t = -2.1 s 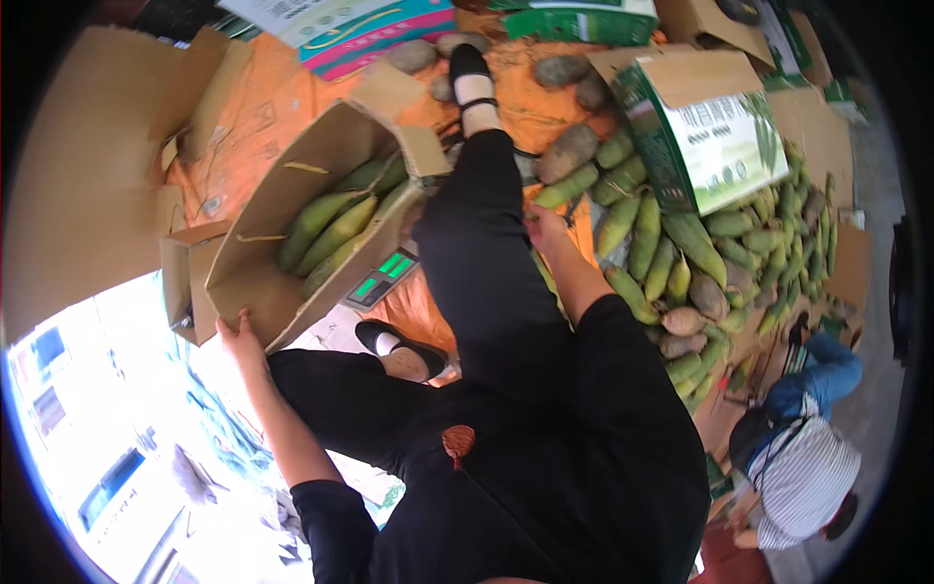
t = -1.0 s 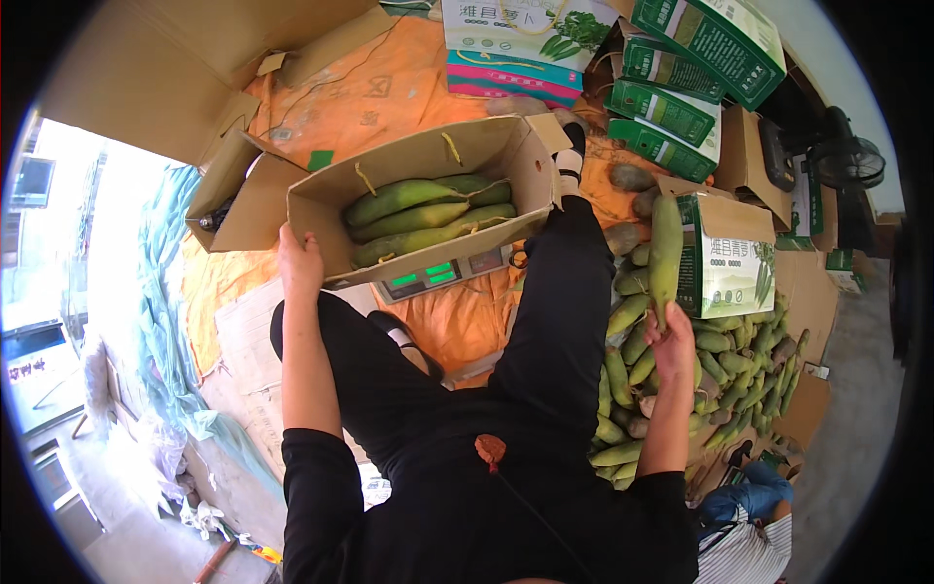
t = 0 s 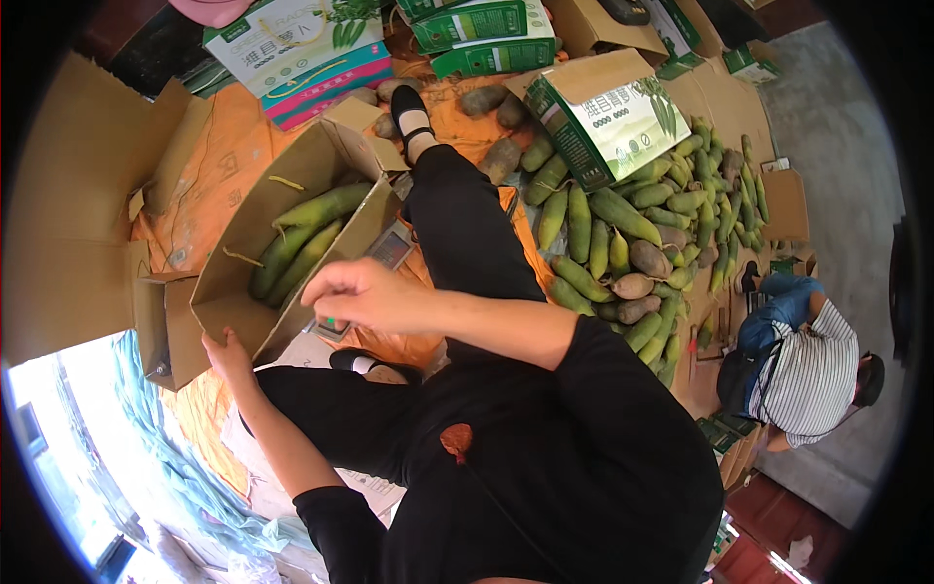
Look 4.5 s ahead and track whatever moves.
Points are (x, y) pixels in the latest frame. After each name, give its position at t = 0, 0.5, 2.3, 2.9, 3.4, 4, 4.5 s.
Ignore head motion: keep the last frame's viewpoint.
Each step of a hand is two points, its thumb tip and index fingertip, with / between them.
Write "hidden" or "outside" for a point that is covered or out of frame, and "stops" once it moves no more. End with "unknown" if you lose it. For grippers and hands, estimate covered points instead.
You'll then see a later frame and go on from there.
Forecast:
large green radish: (625, 216) (625, 216) (650, 221) (501, 97) (295, 273) (298, 265) (298, 265)
right hand: (317, 307)/(308, 305) (586, 182)/(587, 177) (670, 240)/(688, 228) (562, 124)/(571, 86) (306, 236)/(293, 210) (377, 105)/(375, 100) (382, 109)/(382, 102)

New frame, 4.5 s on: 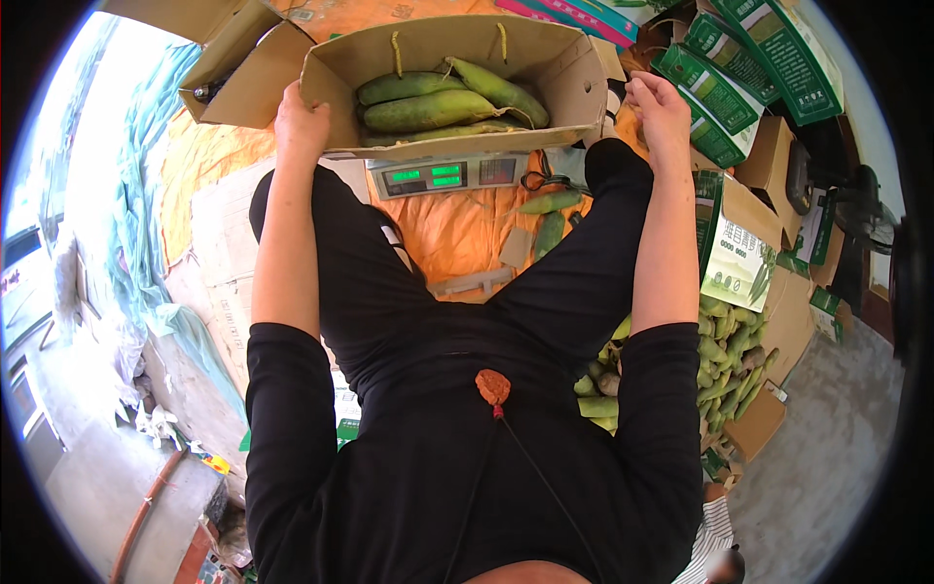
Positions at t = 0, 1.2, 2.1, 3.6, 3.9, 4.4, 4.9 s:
open cardboard gift box with yellow handles: (455, 88) (452, 89) (449, 91) (414, 88) stops
left hand: (322, 105)/(304, 83) (320, 107)/(301, 86) (318, 108)/(299, 88) (296, 102)/(279, 84) stops
right hand: (634, 81)/(633, 75) (682, 75)/(674, 68) (565, 186)/(566, 182) (546, 266)/(548, 269) (547, 273)/(549, 273) (551, 275)/(549, 274) (555, 283)/(552, 284)

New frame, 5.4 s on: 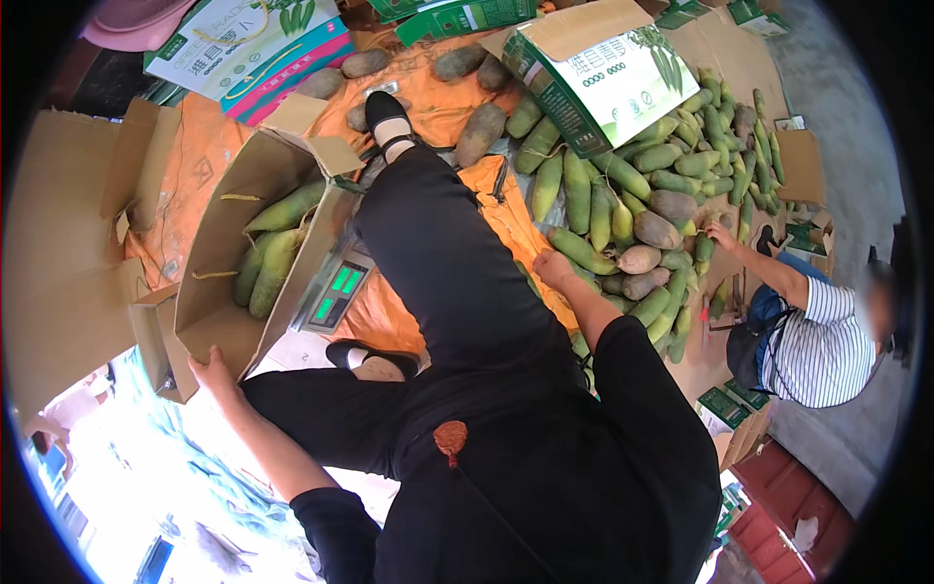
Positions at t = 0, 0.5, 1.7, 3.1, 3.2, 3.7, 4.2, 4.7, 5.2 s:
open cardboard gift box with yellow handles: (264, 248) (264, 250) (256, 256) (239, 268) (232, 288) (258, 438) (378, 499) (384, 489) (381, 479)
green radish: (286, 207) (286, 207) (286, 207) (270, 218) (257, 236) (245, 396) (362, 459) (371, 453) hidden
large green radish: (274, 270) (274, 270) (274, 270) (264, 283) (258, 300) (280, 428) (396, 482) (402, 473) hidden
left hand: (212, 347)/(195, 347) (217, 347)/(200, 345) (212, 349)/(203, 338) (211, 366)/(215, 368) (212, 381)/(217, 385) (301, 504)/(305, 504) (418, 535)/(418, 533) (422, 521)/(421, 519) (384, 526)/(376, 537)
right hand: (532, 264)/(535, 265) (513, 221)/(507, 221) (303, 156)/(305, 144) (272, 155)/(276, 154) (253, 174)/(256, 171) (220, 365)/(219, 363) (335, 442)/(331, 439) (327, 450)/(318, 438) (234, 355)/(226, 339)

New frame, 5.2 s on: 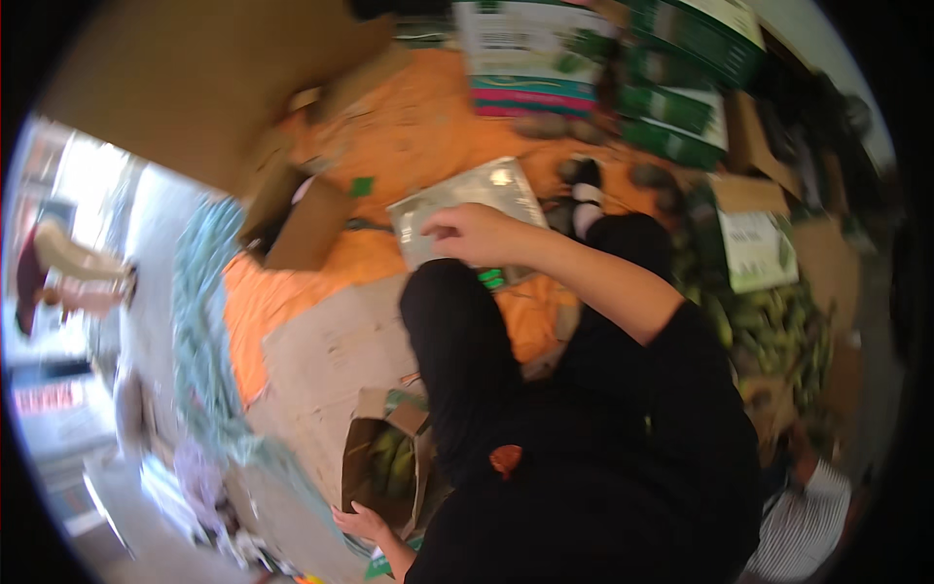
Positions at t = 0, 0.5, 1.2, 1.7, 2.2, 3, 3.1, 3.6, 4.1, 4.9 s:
open cardboard gift box with yellow handles: (385, 464) (429, 477) stops
green and white cardboard gift box: (744, 237) (744, 237) (744, 237) (739, 231) (739, 230) (742, 224) (745, 225) (744, 236) (764, 255) (591, 126)
left hand: (353, 507)/(337, 512) (396, 438)/(390, 427) (403, 447)/(401, 440) (407, 412)/(407, 402) (418, 356)/(418, 342) (428, 335)/(431, 319) (433, 329)/(437, 313) (442, 319)/(449, 306) (444, 316)/(453, 304) (444, 298)/(452, 281)
right hand: (432, 254)/(423, 239) (483, 247)/(471, 230) (668, 178)/(674, 162) (705, 309)/(735, 293) (714, 322)/(735, 298) (714, 191)/(712, 184) (711, 187)/(708, 178) (721, 230)/(718, 224) (760, 280)/(761, 279) (542, 172)/(547, 167)

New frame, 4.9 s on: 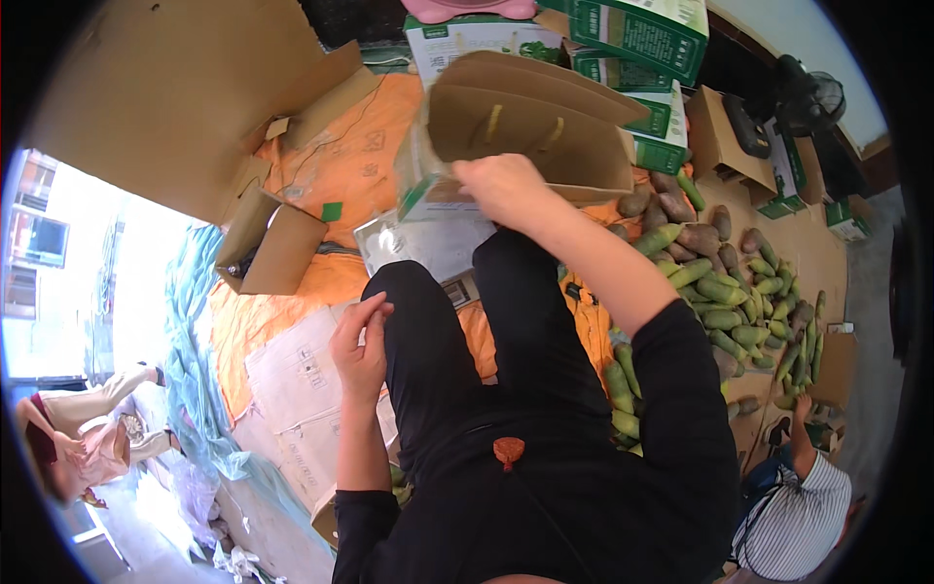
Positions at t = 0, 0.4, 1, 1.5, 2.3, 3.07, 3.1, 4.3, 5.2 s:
green and white cardboard gift box: (518, 139) (429, 182) (448, 191) (436, 205) (434, 199) (408, 221) (412, 220) (436, 202) (430, 206)
small yellow-green radish: (674, 357) (674, 357) (674, 357) (674, 355) (674, 351) (504, 163) (481, 167) hidden (445, 221)
left hand: (375, 314)/(381, 298) (374, 295)/(365, 266) (409, 257)/(409, 217) (400, 270)/(395, 264) (403, 270)/(398, 264) (407, 277)/(401, 270) (406, 276)/(400, 270) (407, 275)/(401, 269) (399, 277)/(392, 272)
right hand: (467, 189)/(473, 184) (407, 226)/(408, 212) (616, 343)/(617, 341) (679, 347)/(681, 340) (669, 354)/(670, 356) (520, 111)/(511, 108) (475, 117)/(467, 119) (635, 303)/(638, 299) (634, 351)/(644, 366)

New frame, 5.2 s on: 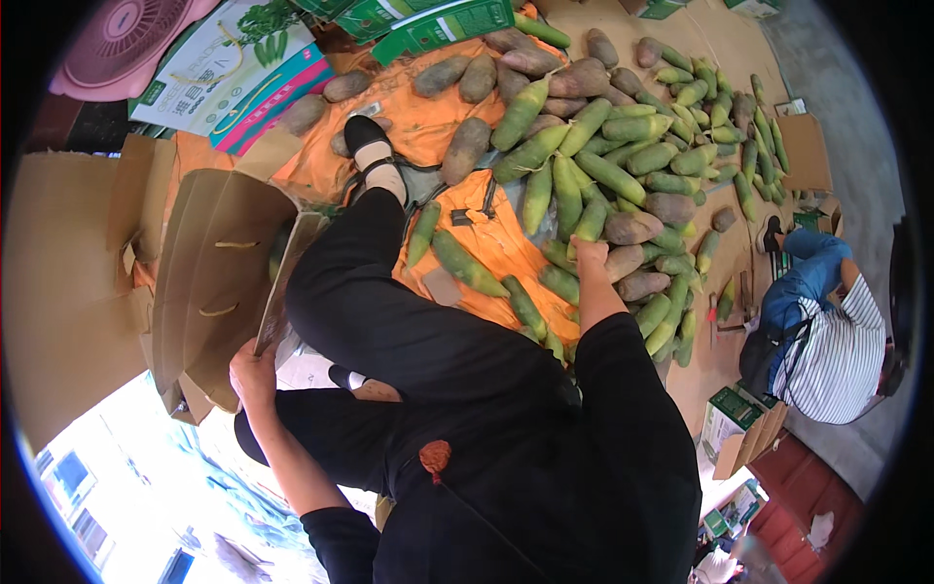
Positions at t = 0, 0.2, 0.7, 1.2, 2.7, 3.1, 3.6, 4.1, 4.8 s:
green radish: (590, 223) (591, 223) (436, 169) (214, 305) hidden hidden hidden hidden hidden
long green radish: (566, 197) (566, 197) (566, 197) (566, 197) (564, 195) (544, 189) (558, 223) (397, 190) (253, 221)
right hand: (572, 236)/(593, 244) (577, 232)/(583, 237) (468, 197)/(468, 164) (250, 296)/(251, 267) (555, 180)/(570, 159) (529, 189)/(530, 185) (544, 198)/(543, 210) (522, 138)/(507, 175) (217, 275)/(227, 267)

